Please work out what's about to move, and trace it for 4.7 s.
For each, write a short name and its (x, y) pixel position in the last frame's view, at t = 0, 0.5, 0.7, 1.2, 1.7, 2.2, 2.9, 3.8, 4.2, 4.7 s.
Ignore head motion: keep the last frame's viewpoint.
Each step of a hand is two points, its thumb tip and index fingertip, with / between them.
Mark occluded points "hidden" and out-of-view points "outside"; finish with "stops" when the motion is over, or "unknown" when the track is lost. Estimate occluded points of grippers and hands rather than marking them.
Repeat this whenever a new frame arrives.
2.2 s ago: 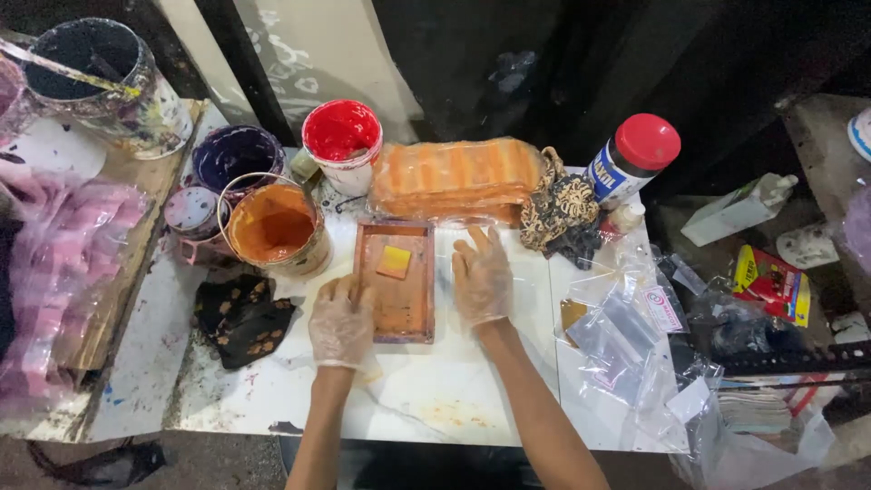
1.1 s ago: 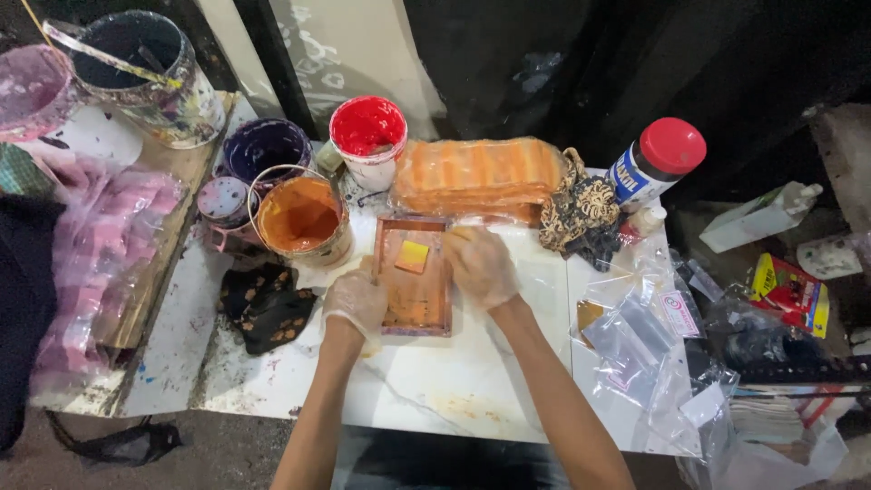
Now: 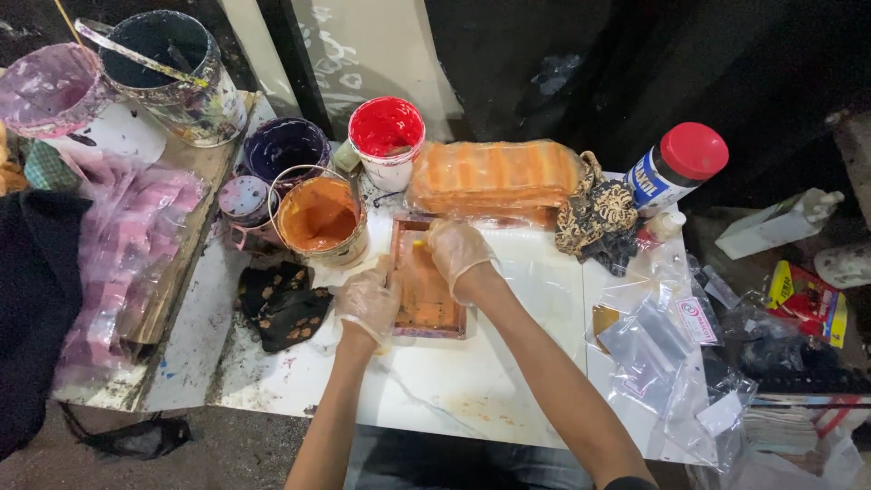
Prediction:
small wooden screen-printing frame: (429, 278) (426, 277) (427, 278) (425, 278) (434, 267) (452, 193) (493, 230) (513, 239) (507, 239) (495, 248)
small yellow squeegee: (423, 250) (423, 308) (456, 257) (489, 236) (511, 226) (550, 212) (512, 219) (542, 225) (537, 226) (528, 235)
left hand: (397, 272)/(388, 285) (395, 276)/(383, 290) (394, 278)/(382, 283) (395, 278)/(381, 289) (393, 253)/(379, 268) (408, 208)/(395, 214) (467, 230)/(444, 240) (378, 308)/(395, 280) (405, 277)/(400, 278) (400, 247)/(404, 240)
right hand: (440, 244)/(437, 250) (433, 304)/(437, 317) (454, 265)/(453, 266) (489, 236)/(494, 228) (517, 227)/(515, 222) (560, 208)/(550, 205) (511, 216)/(519, 212) (543, 230)/(538, 227) (525, 223)/(529, 226) (509, 226)/(515, 224)

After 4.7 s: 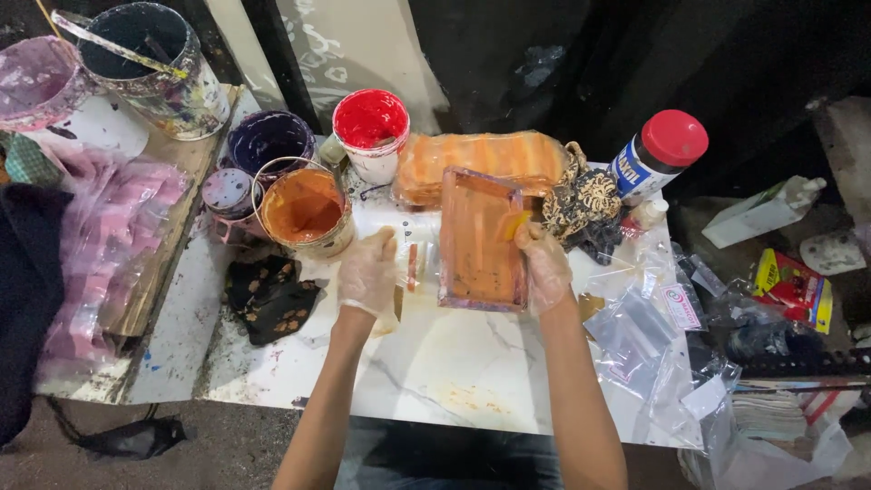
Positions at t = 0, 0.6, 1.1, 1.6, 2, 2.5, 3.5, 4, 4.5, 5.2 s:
small wooden screen-printing frame: (483, 240) (475, 209) (448, 258) (447, 269) stops
small yellow squeegee: (516, 226) (508, 194) (477, 240) (482, 245) (482, 246) (483, 248) (450, 232) (445, 304) (450, 236) (443, 305)
left hand: (389, 240)/(393, 233) (447, 194)/(431, 176) (416, 258)/(405, 249) (425, 271)/(413, 279) (424, 270)/(408, 279) (426, 270)/(409, 280) (423, 275)/(415, 262) (412, 275)/(411, 266) stops
right hand: (496, 217)/(503, 216) (493, 193)/(502, 185) (475, 240)/(479, 227) (487, 245)/(491, 232) (486, 244)/(491, 238) (489, 247)/(495, 241) (460, 232)/(460, 232) (457, 310)/(458, 305) (462, 234)/(465, 243) (452, 300)/(454, 309)

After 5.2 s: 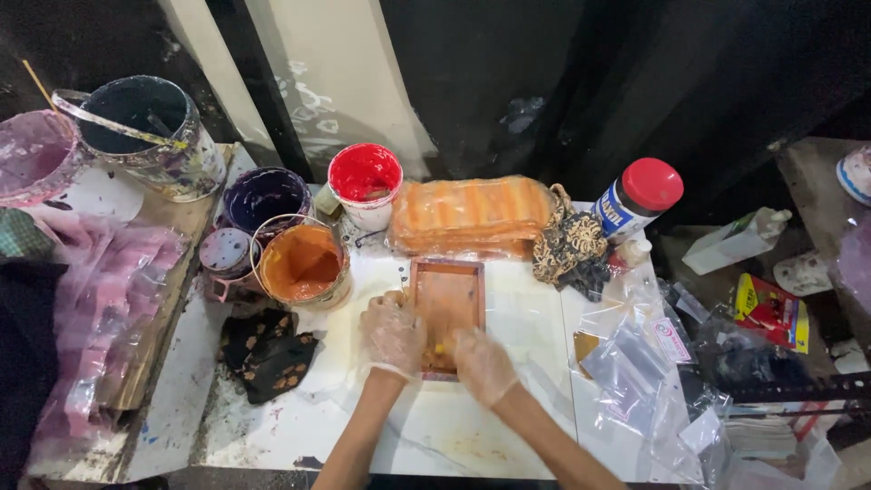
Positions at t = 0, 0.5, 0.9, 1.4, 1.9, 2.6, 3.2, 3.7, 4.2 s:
small yellow squeegee: (441, 348) (445, 317) (446, 313) (438, 346) (458, 274) (437, 288) (444, 353) (448, 288) (437, 315)
right hand: (450, 343)/(452, 352) (455, 317)/(456, 328) (462, 311)/(462, 302) (450, 342)/(459, 348) (466, 279)/(468, 284) (448, 298)/(446, 299) (465, 356)/(464, 364) (464, 292)/(468, 297) (445, 315)/(454, 321)

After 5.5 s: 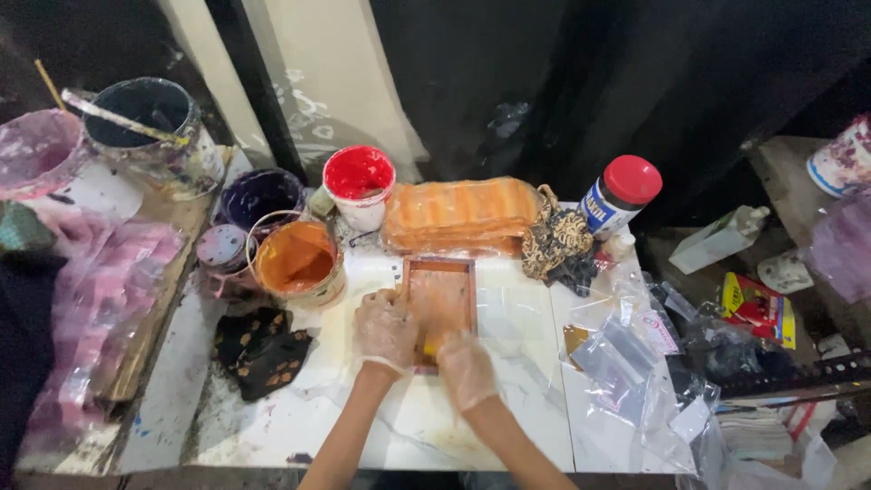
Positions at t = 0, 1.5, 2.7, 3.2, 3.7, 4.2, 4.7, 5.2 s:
small wooden screen-printing frame: (438, 314) (439, 313) (441, 313) (440, 314) (441, 315) (440, 313) (496, 292) (527, 281)
small yellow squeegee: (431, 347) (430, 328) (441, 321) (451, 267) (482, 260) stops
left hand: (405, 312)/(402, 306) (408, 307)/(410, 296) (409, 306)/(411, 295) (384, 295)/(382, 292) (389, 296)/(380, 283) (391, 294)/(385, 277) (381, 296)/(377, 282) (390, 301)/(385, 301)
right hand: (450, 348)/(448, 350) (446, 335)/(444, 340) (444, 328)/(447, 335) (458, 265)/(462, 257) (466, 292)/(477, 287) (470, 295)/(478, 306) (511, 280)/(518, 274) (547, 268)/(551, 264)

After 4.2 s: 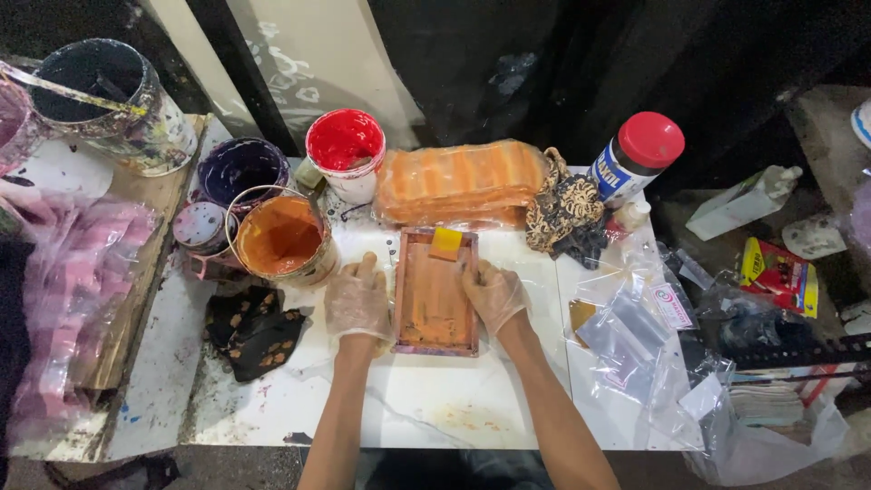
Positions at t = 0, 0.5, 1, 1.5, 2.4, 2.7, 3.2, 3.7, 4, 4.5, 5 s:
small wooden screen-printing frame: (437, 291) (495, 269) (528, 256) (475, 281) (464, 290) stops
small yellow squeegee: (445, 244) (445, 244) (445, 244) (445, 244) (445, 244) (445, 244) (445, 244) (445, 244) (445, 244) (445, 244) (467, 239)
left hand: (384, 273)/(377, 255) (374, 275)/(370, 260) (384, 279)/(380, 279) (374, 272)/(366, 262) (374, 273)/(365, 260) (373, 272)/(366, 259) (374, 272)/(367, 259) (366, 272)/(365, 264) (382, 268)/(383, 265) (425, 305)/(424, 265) (428, 284)/(429, 255)
right hand: (466, 273)/(475, 284) (510, 257)/(517, 251) (549, 243)/(553, 239) (504, 265)/(509, 274) (491, 273)/(500, 283) (492, 271)/(500, 280) (492, 273)/(499, 281) (481, 272)/(492, 278) (499, 260)/(504, 263) (503, 255)/(503, 256) (478, 233)/(475, 228)

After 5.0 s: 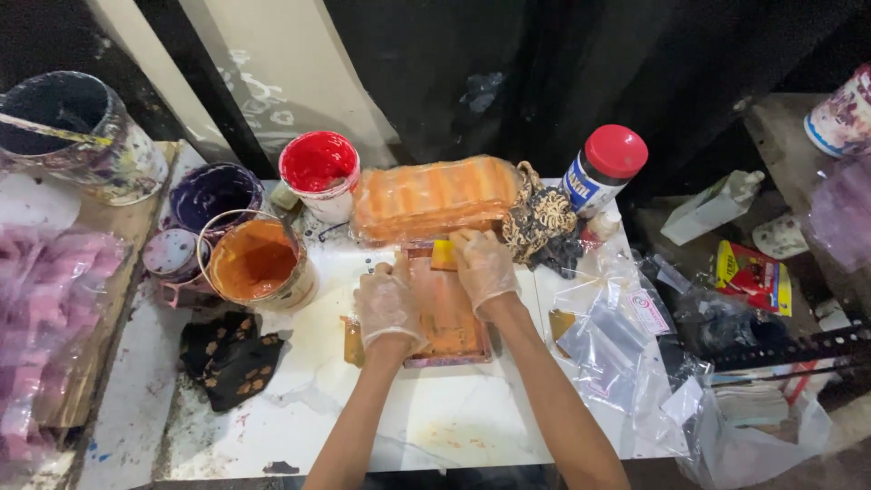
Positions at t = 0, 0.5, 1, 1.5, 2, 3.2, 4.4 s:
small yellow squeegee: (445, 255) (447, 254) (435, 306) (443, 325) (423, 274) (441, 322) (448, 276)
left hand: (406, 302)/(406, 272) (407, 287)/(407, 272) (427, 315)/(409, 260) (406, 296)/(406, 262) (414, 295)/(404, 261) (422, 324)/(406, 268) (414, 296)/(407, 267)
right hand: (456, 248)/(453, 243) (451, 261)/(452, 256) (448, 309)/(448, 322) (444, 331)/(459, 319) (435, 287)/(445, 290) (458, 319)/(463, 322) (453, 277)/(468, 282)

